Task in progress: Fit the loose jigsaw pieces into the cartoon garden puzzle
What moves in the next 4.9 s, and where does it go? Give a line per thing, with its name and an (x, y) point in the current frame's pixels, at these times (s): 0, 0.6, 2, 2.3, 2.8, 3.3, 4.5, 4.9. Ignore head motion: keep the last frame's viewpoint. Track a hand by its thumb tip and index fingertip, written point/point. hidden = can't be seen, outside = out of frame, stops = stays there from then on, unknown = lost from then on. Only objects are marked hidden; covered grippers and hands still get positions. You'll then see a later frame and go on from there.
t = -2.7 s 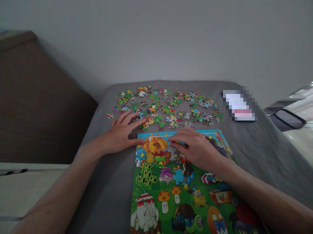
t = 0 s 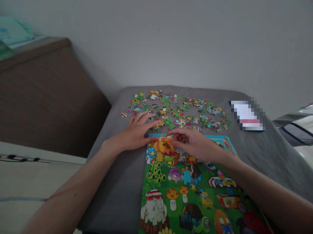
orange pumpkin jigsaw piece: (191, 159) (191, 159) (191, 159) (190, 157) (185, 160) (177, 170) (164, 158) (161, 154)
plain sky-blue jigsaw piece: (186, 177) (186, 177) (186, 177) (186, 177) (186, 177) (185, 186) stops
right hand: (171, 143)/(165, 138) (167, 137)/(157, 140) (201, 151)/(193, 142) (194, 161)/(187, 157) (188, 161)/(185, 163) (179, 171)/(175, 171) (165, 168)/(163, 162) (163, 161)/(161, 159)

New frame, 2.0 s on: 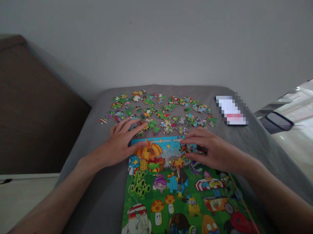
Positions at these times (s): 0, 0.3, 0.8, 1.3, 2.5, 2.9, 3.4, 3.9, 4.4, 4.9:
orange pumpkin jigsaw piece: (178, 162) (177, 162) (172, 166) (163, 178) (150, 166) (146, 162) (147, 160) (147, 157) (150, 150) (150, 152)
plain sky-blue jigsaw piece: (172, 184) (172, 184) (172, 184) (171, 196) stops
left hand: (146, 143)/(146, 125) (148, 144)/(147, 126) (148, 146)/(147, 126) (148, 147)/(149, 127) (148, 147)/(149, 127) (148, 146)/(149, 128) (148, 146)/(149, 129) (148, 146)/(149, 128) (148, 150)/(149, 128) (150, 156)/(149, 129)
right hand: (186, 156)/(178, 146) (180, 167)/(173, 162) (174, 167)/(171, 169) (165, 180)/(161, 180) (149, 178)/(147, 171) (147, 171)/(146, 169) (149, 170)/(146, 159) (151, 162)/(146, 153) (151, 156)/(147, 145) (164, 165)/(152, 157)

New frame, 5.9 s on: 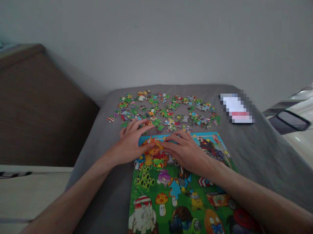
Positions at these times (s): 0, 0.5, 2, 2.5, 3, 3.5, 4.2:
left hand: (157, 145)/(155, 127) (158, 148)/(164, 145) (162, 169)/(166, 157) (163, 173)/(166, 157) (161, 175)/(167, 151) (154, 169)/(163, 149) (156, 152)/(161, 140)
right hand: (168, 148)/(158, 144) (188, 140)/(181, 140) (177, 139)/(169, 135) (175, 148)/(170, 141) (182, 143)/(175, 141) (176, 148)/(171, 142) (180, 143)/(174, 141)

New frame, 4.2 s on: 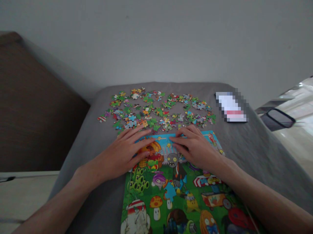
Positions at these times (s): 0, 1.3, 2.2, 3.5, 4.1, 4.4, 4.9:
blue multicoloured jigsaw piece: hidden (184, 147) (163, 161) (167, 162) (160, 163) (159, 163) (163, 162)
left hand: (150, 154)/(156, 141) (149, 141)/(153, 131) (150, 148)/(157, 136) (151, 157)/(160, 153) stops
right hand: (175, 144)/(169, 141) (190, 145)/(188, 141) (166, 166)/(159, 162) (171, 164)/(167, 164) (164, 170)/(158, 169) (163, 170)/(158, 168) (167, 169)/(162, 169)

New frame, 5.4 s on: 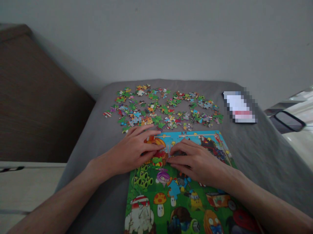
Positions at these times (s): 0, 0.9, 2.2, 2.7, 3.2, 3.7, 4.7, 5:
blue multicoloured jigsaw piece: (167, 159) (167, 159) (189, 147) (189, 153) (174, 160) (156, 169) (136, 163) (137, 163)
right hand: (172, 165)/(167, 165) (172, 165)/(167, 164) (193, 148)/(185, 140) (191, 157)/(189, 154) (179, 157)/(172, 156) (160, 163)/(152, 169) (141, 181)/(137, 175) (144, 180)/(139, 174)

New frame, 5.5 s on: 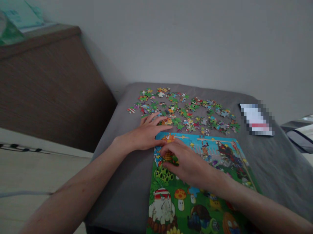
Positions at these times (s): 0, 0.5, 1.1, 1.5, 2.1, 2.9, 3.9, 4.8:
blue multicoloured jigsaw piece: (158, 157) (159, 154) (159, 151) stops
left hand: (165, 142)/(171, 128) (167, 143)/(171, 128) (169, 143)/(169, 126) (165, 138)/(167, 122) (164, 131)/(166, 123) (164, 128)/(167, 122) (165, 122)/(166, 115) (176, 107)/(181, 102)
right hand: (165, 164)/(163, 157) (166, 163)/(162, 160) (177, 160)/(169, 154) (237, 122)/(228, 119) (218, 133)/(209, 124) (219, 138)/(210, 136) (207, 142)/(198, 131) (206, 144)/(198, 130)

